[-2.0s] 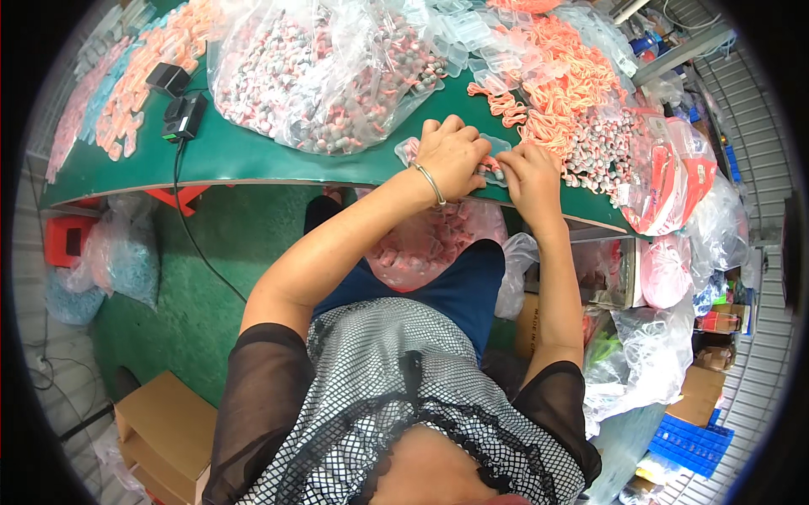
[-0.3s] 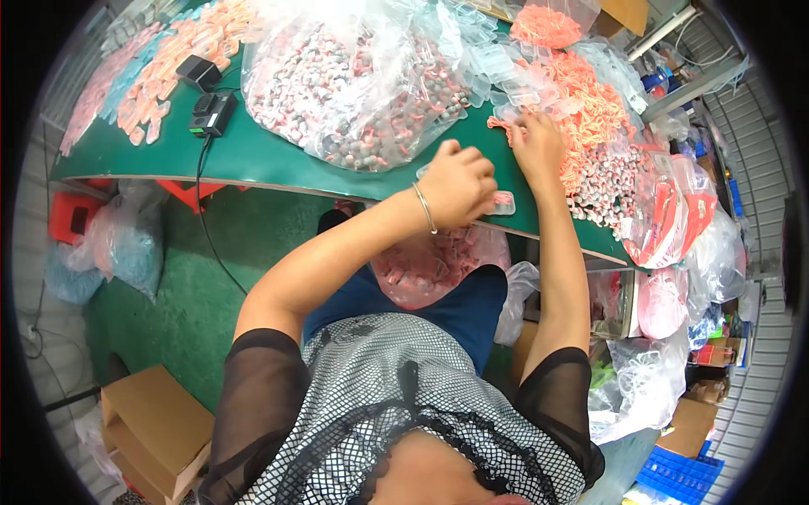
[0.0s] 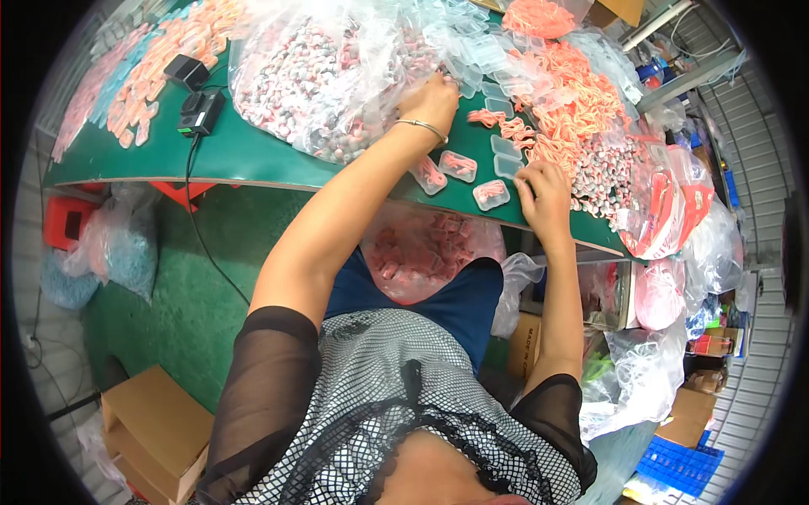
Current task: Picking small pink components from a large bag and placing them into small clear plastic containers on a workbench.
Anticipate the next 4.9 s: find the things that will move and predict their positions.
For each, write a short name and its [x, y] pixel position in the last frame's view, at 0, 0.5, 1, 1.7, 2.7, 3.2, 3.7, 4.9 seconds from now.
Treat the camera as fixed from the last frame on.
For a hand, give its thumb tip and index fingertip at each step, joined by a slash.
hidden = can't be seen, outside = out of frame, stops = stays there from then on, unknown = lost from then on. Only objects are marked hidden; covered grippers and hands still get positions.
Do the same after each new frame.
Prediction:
small clear plastic case: [507, 157] [510, 171] [510, 171] [514, 172] [511, 173] [506, 174] [510, 174] [518, 173]
coiled orange cord: [513, 129] [513, 129] [513, 129] [513, 129] [512, 131] [506, 178] [512, 178] hidden
left hand: [443, 102]/[446, 96] [448, 94]/[446, 93] [447, 129]/[446, 124] [507, 184]/[506, 177] [495, 190]/[499, 170] [496, 188]/[502, 158] [493, 190]/[494, 171] [509, 174]/[503, 163]
right hand: [519, 181]/[523, 176] [535, 190]/[537, 183] [537, 198]/[543, 193] [524, 189]/[523, 180] [519, 138]/[520, 130] [509, 179]/[515, 173] [524, 165]/[522, 154] [518, 181]/[522, 164]

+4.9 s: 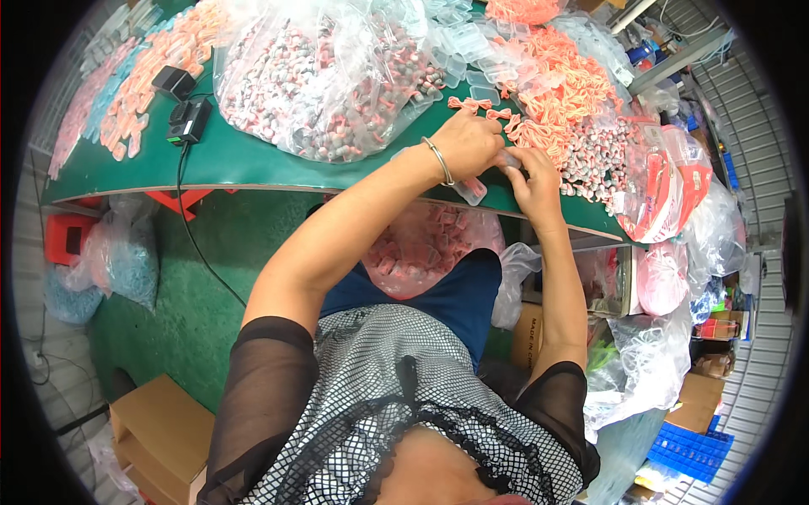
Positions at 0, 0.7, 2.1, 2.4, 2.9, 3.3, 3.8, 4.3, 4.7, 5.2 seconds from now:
small clear plastic case: [506, 159] [462, 177] hidden hidden hidden hidden hidden hidden hidden hidden
small clear plastic case: hidden hidden hidden hidden hidden hidden [473, 162] [468, 163] [459, 169] [459, 170]
left hand: [496, 161]/[489, 150] [442, 180]/[453, 158] [447, 178]/[449, 164] [441, 160]/[445, 149] [428, 98]/[433, 90] [430, 95]/[435, 89] [436, 155]/[432, 148] [427, 151]/[421, 148] [421, 147]/[426, 139] [407, 159]/[413, 153]
right hand: [506, 168]/[508, 150] [455, 199]/[469, 164] [488, 86]/[477, 47] [475, 70]/[448, 33] [481, 103]/[465, 68] [485, 119]/[480, 98] [481, 186]/[473, 164] [474, 186]/[465, 154] [473, 173]/[475, 157] [542, 182]/[543, 174]

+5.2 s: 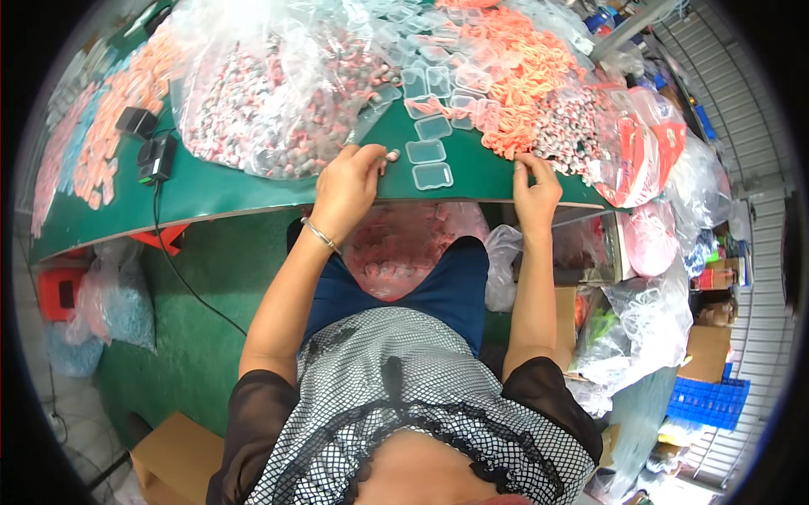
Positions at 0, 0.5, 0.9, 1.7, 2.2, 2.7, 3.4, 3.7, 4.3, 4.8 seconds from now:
small clear plastic case: [429, 164] [429, 164] [432, 162] [440, 163] [437, 165] [433, 165] [440, 172] [438, 173] [414, 184] [382, 173]
small clear plastic case: [429, 119] [429, 119] [429, 119] [429, 119] [429, 119] [429, 119] [429, 119] [429, 119] [425, 126] [437, 157]
coiled orange cord: hidden hidden hidden [497, 139] [495, 140] [432, 172] [438, 173] hidden hidden hidden
pink and grey earplug: [383, 164] [380, 171] [431, 176] [439, 176] [434, 179] hidden hidden hidden hidden hidden
left hand: [377, 161]/[382, 155] [375, 168]/[372, 161] [430, 177]/[423, 170] [430, 189]/[427, 161] [431, 192]/[426, 166] [430, 193]/[424, 166] [434, 190]/[430, 156] [434, 181]/[430, 166] [410, 196]/[409, 176] [381, 182]/[374, 162]
right hand: [516, 164]/[516, 156] [531, 159]/[535, 158] [457, 175]/[455, 168] [498, 142]/[498, 131] [498, 142]/[495, 134] [448, 173]/[441, 160] [455, 170]/[450, 150] [445, 182]/[444, 162] [431, 138]/[424, 96] [440, 185]/[440, 168]

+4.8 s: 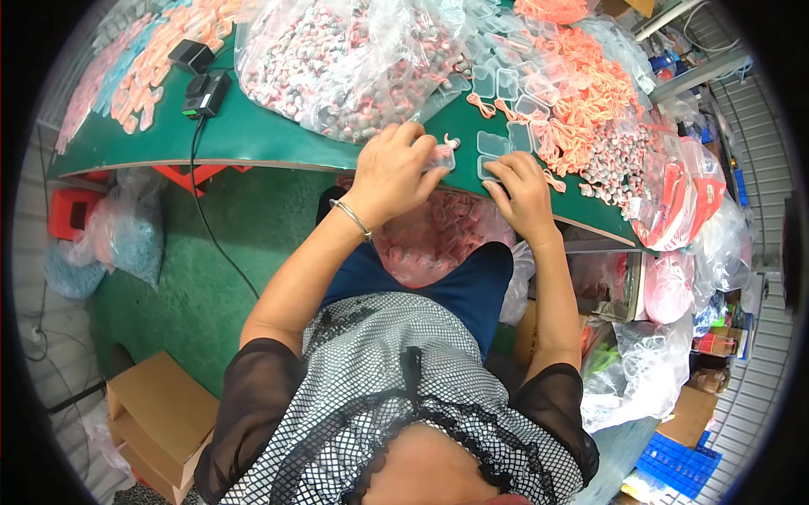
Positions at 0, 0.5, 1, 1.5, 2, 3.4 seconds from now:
coiled orange cord: [555, 182] [555, 182] [555, 182] [555, 182] [555, 182] [496, 169]
pink and grey earplug: hidden hidden [580, 185] [544, 177] [498, 172] hidden
left hand: [433, 167]/[431, 145] [450, 136]/[449, 137] [449, 139]/[446, 133] [482, 157]/[486, 147] [482, 170]/[488, 163] [482, 181]/[494, 152]
right hand: [488, 183]/[493, 167] [560, 183]/[564, 177] [580, 190]/[586, 185] [544, 183]/[551, 179] [499, 176]/[503, 170] [508, 170]/[508, 164]

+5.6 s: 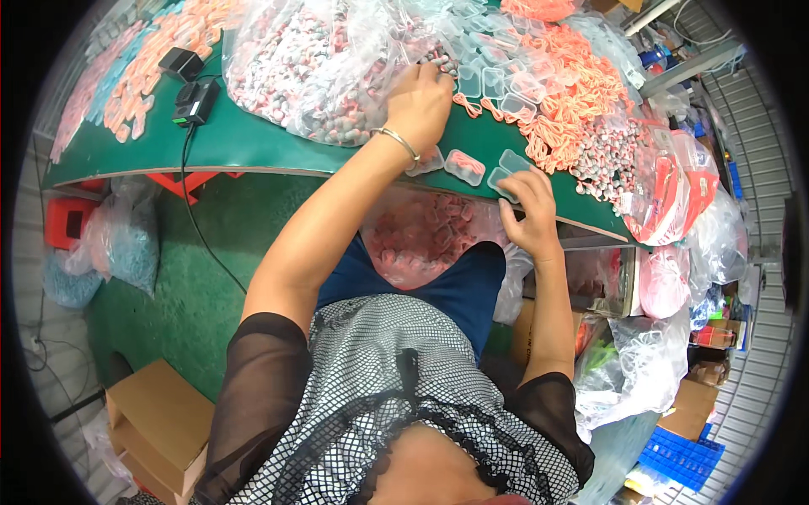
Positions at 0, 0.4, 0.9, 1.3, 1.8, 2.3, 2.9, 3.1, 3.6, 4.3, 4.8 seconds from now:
coiled orange cord: hidden hidden hidden hidden hidden hidden [467, 105] [467, 105] [467, 105] [515, 157] [498, 174]
pink and grey earplug: hidden hidden hidden hidden [577, 187] [567, 187] [505, 182] hidden hidden hidden hidden
left hand: [438, 100]/[443, 91] [416, 89]/[421, 84] [461, 125]/[470, 116] [471, 123]/[479, 110] [469, 144]/[473, 138] [474, 147]/[476, 141] [493, 186]/[497, 173] [494, 192]/[496, 171] [486, 191]/[490, 167] stops
right hand: [513, 193]/[511, 181] [528, 186]/[522, 174] [530, 182]/[527, 174] [576, 202]/[574, 193] [578, 198]/[582, 192] [565, 193]/[568, 189] [513, 196]/[513, 187] [513, 193]/[513, 183] [517, 158]/[513, 149] [521, 163]/[522, 158] [513, 175]/[510, 167]

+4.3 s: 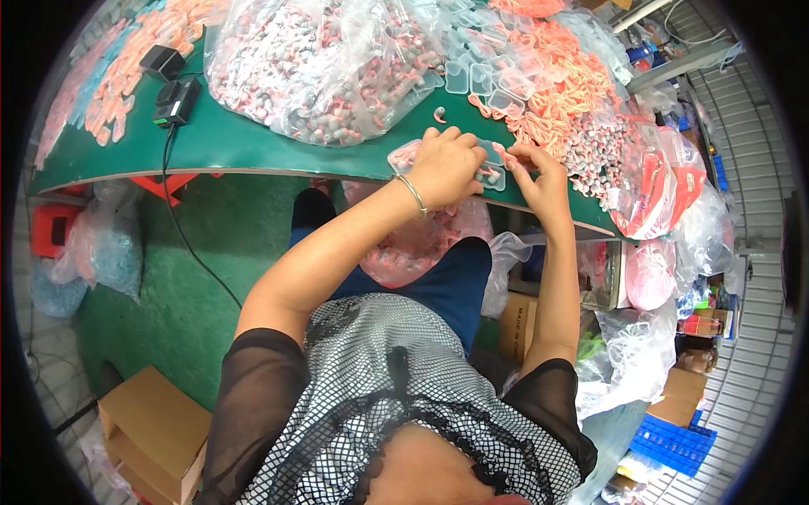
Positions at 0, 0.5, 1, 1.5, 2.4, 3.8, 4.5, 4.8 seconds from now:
small clear plastic case: [492, 167] [491, 166] [491, 169] [493, 169] [472, 165] hidden hidden hidden
small clear plastic case: hidden hidden hidden hidden [512, 134] [508, 171] [507, 173] [502, 180]
coiled orange cord: [503, 154] [487, 171] [490, 171] hidden hidden hidden hidden hidden
left hand: [472, 190]/[479, 163] [474, 188]/[481, 161] [477, 186]/[488, 143] [477, 176]/[481, 160] [444, 120]/[447, 110] [499, 180]/[495, 174] [490, 193]/[493, 173] [483, 194]/[488, 173]
right hand: [509, 159]/[510, 154] [501, 172]/[498, 164] [508, 163]/[512, 152] [495, 181]/[500, 163] [523, 131]/[525, 123] [529, 187]/[534, 187] [517, 164]/[520, 161] [486, 116]/[490, 110]

